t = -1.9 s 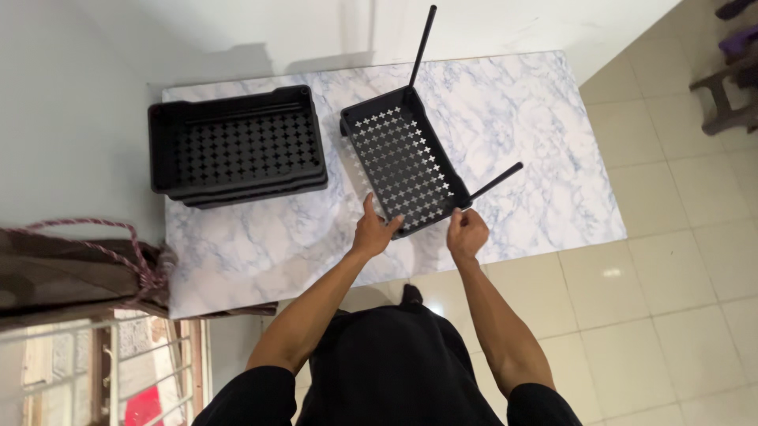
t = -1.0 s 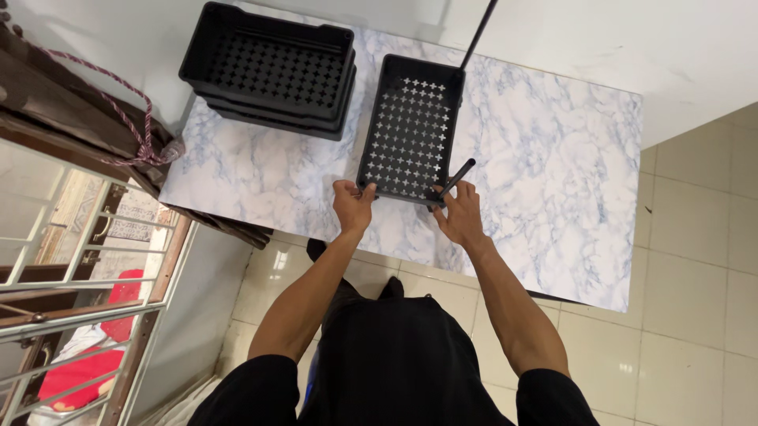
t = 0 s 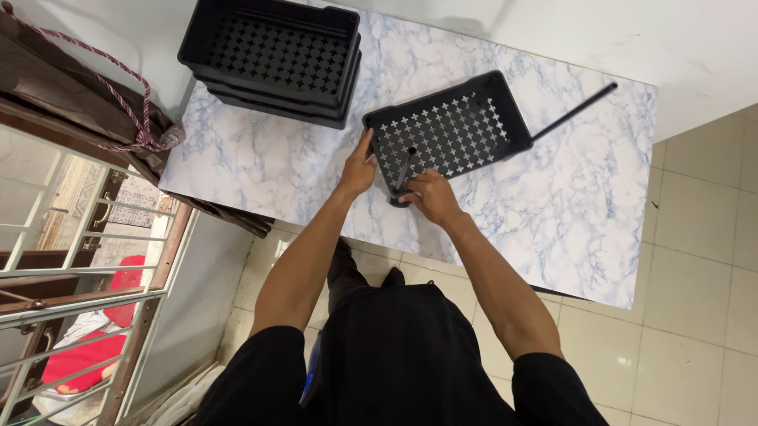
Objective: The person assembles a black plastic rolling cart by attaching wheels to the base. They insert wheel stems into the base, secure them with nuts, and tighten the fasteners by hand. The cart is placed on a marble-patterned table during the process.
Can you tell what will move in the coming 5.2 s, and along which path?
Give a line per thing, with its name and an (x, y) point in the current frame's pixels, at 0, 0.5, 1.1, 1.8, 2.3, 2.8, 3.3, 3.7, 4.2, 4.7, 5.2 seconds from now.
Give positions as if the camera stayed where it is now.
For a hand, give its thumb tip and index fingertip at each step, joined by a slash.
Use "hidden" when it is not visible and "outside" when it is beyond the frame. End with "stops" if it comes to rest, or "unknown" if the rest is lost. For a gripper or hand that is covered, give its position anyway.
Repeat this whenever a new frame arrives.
black perforated cart base with wheels: (448, 134) (444, 145) (443, 146) (443, 146) (444, 144) (442, 147) (441, 150) stops
black support rod: (404, 172) (373, 157) (364, 148) (370, 147) (367, 146) (363, 146) (365, 150) (366, 150) (364, 152) stops
black support rod: (574, 112) (559, 167) (549, 178) stops
left hand: (373, 158)/(370, 126) (358, 172)/(368, 147) (347, 160)/(359, 130) (368, 154)/(372, 147) (366, 154)/(373, 147) (365, 149)/(375, 133) (364, 149)/(375, 130) (374, 147)/(371, 136) (362, 162)/(372, 148) (373, 165)/(369, 155) (368, 165)/(366, 159)
right hand: (401, 202)/(404, 188) (372, 189)/(378, 177) (364, 176)/(370, 167) (368, 174)/(374, 171) (369, 175)/(373, 169) (370, 170)/(369, 165) (369, 169)/(369, 164) (370, 166)/(370, 160) (383, 145)/(386, 125) (372, 140)/(366, 123) (364, 146)/(359, 129)

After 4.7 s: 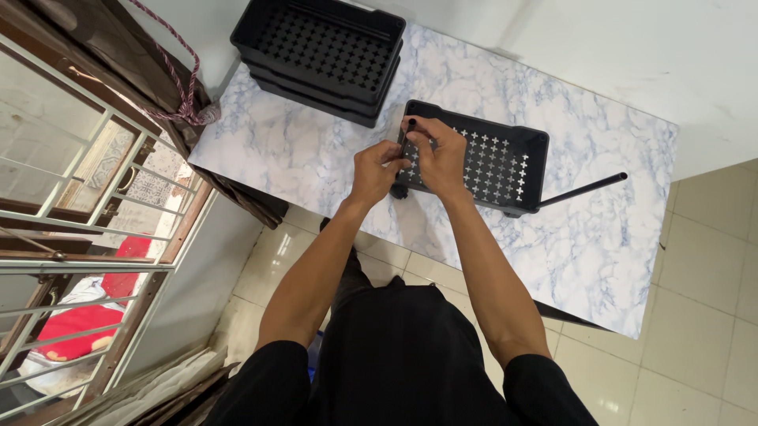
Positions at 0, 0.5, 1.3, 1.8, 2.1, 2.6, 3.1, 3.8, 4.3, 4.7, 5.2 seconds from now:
black support rod: (405, 146) (402, 146) (401, 145) (399, 145) (399, 148) (398, 149) (397, 153) (396, 153) (395, 156) (393, 158) (383, 162)
left hand: (405, 161)/(402, 152) (401, 160)/(400, 154) (395, 157)/(401, 142) (398, 158)/(399, 148) (393, 161)/(401, 143) (389, 164)/(398, 151) (385, 159)/(398, 149) (389, 163)/(398, 155) (399, 163)/(393, 150) (389, 171)/(391, 148) (389, 176)/(384, 168)
right hand: (411, 133)/(409, 117) (403, 138)/(402, 122) (397, 136)/(399, 123) (394, 136)/(400, 123) (403, 142)/(397, 127) (397, 140)/(400, 127) (393, 145)/(400, 135) (396, 149)/(397, 140) (393, 147)/(401, 142) (396, 154)/(392, 142) (387, 161)/(379, 154)

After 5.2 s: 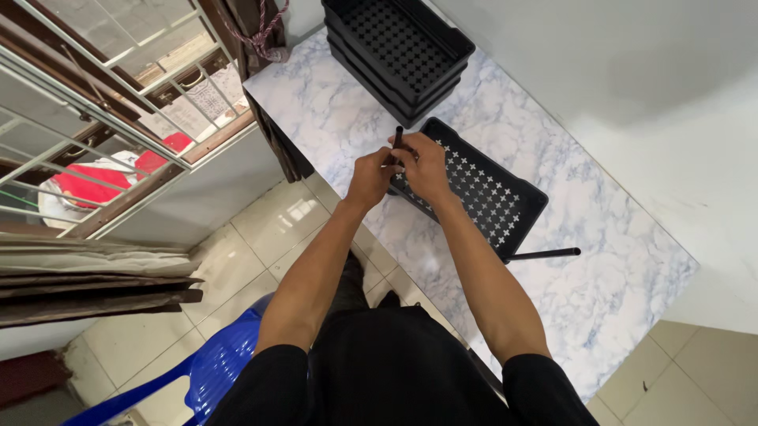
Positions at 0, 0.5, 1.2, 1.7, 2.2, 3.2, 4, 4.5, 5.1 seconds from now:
left hand: (397, 166)/(396, 157) (393, 169)/(396, 160) (401, 171)/(401, 159) (396, 163)/(397, 156) (366, 132)/(375, 119) (405, 135)/(422, 117) (401, 129)/(418, 120) stops
right hand: (398, 149)/(394, 138) (395, 152)/(398, 142) (399, 150)/(399, 139) (391, 154)/(400, 136) (389, 157)/(401, 138) (398, 154)/(403, 147) stops

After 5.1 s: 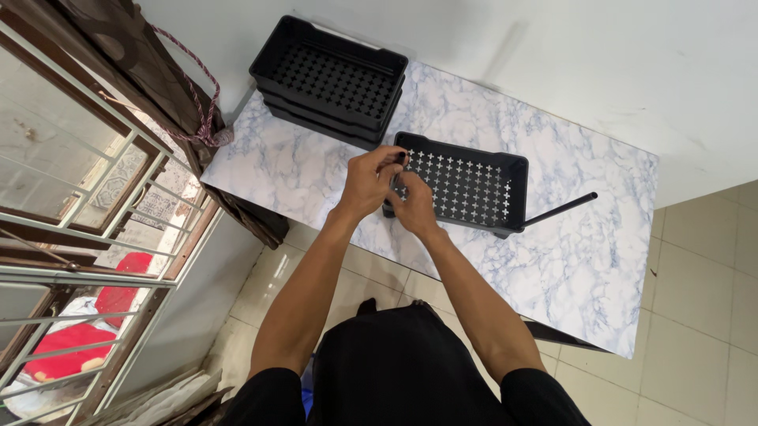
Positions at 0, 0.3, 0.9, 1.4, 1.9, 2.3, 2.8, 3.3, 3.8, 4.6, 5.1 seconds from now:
black support rod: (396, 174) (395, 173) (393, 176) (395, 176) (394, 176) (391, 179) (391, 179) (381, 172) (338, 174) (315, 122) (313, 78)
left hand: (395, 164)/(403, 151) (401, 167)/(398, 153) (397, 169)/(402, 147) (400, 171)/(403, 147) (398, 170)/(400, 151) (402, 169)/(394, 157) (409, 169)/(395, 157) (383, 157)/(380, 142) (294, 164)/(274, 150) (244, 119)/(243, 116) (251, 73)/(244, 62)
right hand: (388, 193)/(397, 183) (394, 190)/(395, 183) (393, 191)/(395, 186) (394, 192)/(393, 185) (391, 191)/(392, 184) (390, 192)/(390, 186) (393, 196)/(393, 190) (385, 199)/(389, 186) (392, 191)/(398, 181) (371, 125)/(379, 119) (359, 87)/(369, 81)

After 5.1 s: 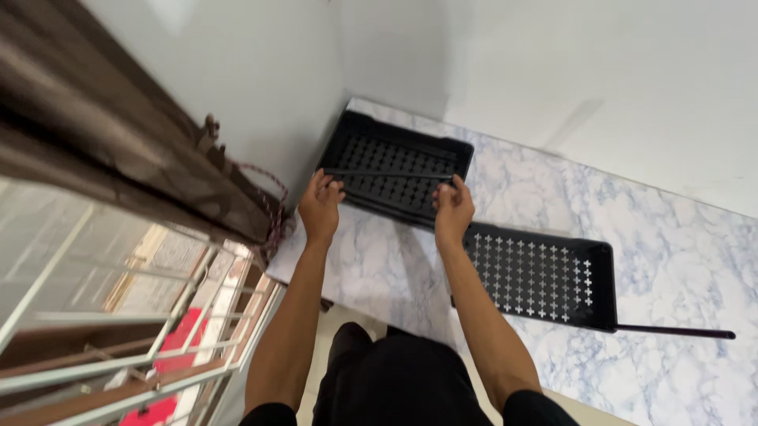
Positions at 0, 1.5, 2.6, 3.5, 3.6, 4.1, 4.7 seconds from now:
black perforated cart base with wheels: (535, 276) (535, 276) (535, 276) (552, 272) (556, 267) (577, 243) (593, 232)
black support rod: (388, 174) (405, 147) stops
black support rod: (675, 331) (675, 331) (675, 331) (695, 342) (700, 338) (703, 315) (700, 303)
left hand: (333, 185)/(322, 171) (363, 142)/(359, 130) (465, 288)/(470, 279) (498, 298)/(513, 297) (501, 290)/(516, 290) (517, 247)/(532, 248) (581, 252)/(589, 235)
right hand: (444, 187)/(451, 176) (437, 171)/(463, 165) (525, 288)/(525, 284) (614, 338)/(631, 329) (619, 333)/(630, 325) (628, 314)/(632, 311) (634, 307)/(639, 304)

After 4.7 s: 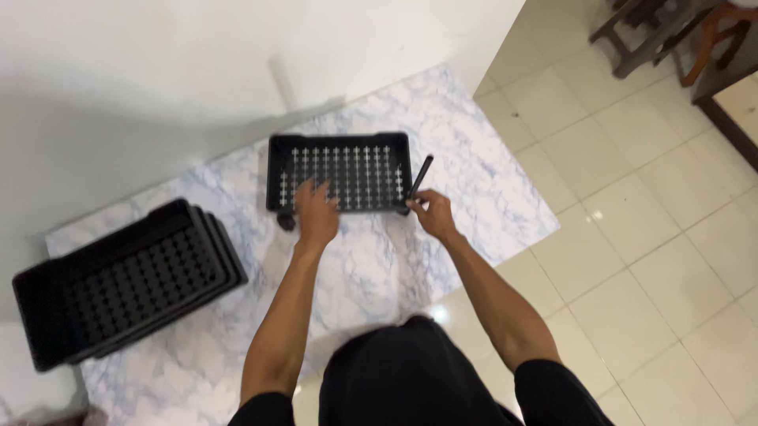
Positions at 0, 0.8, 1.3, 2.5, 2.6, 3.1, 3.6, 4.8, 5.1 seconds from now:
left hand: (333, 205)/(327, 187) (427, 175)/(428, 175) (427, 172)/(432, 162) (428, 183)/(432, 178) (430, 182)/(432, 177) (426, 183)/(433, 179) (431, 183)/(427, 177) stops
right hand: (410, 205)/(413, 198) (411, 202)/(414, 202) (415, 202)/(413, 191) (418, 201)/(416, 197) (416, 201)/(414, 195) (413, 203)/(414, 195) (411, 205)/(412, 195) (417, 206)/(424, 178) (416, 205)/(413, 191)

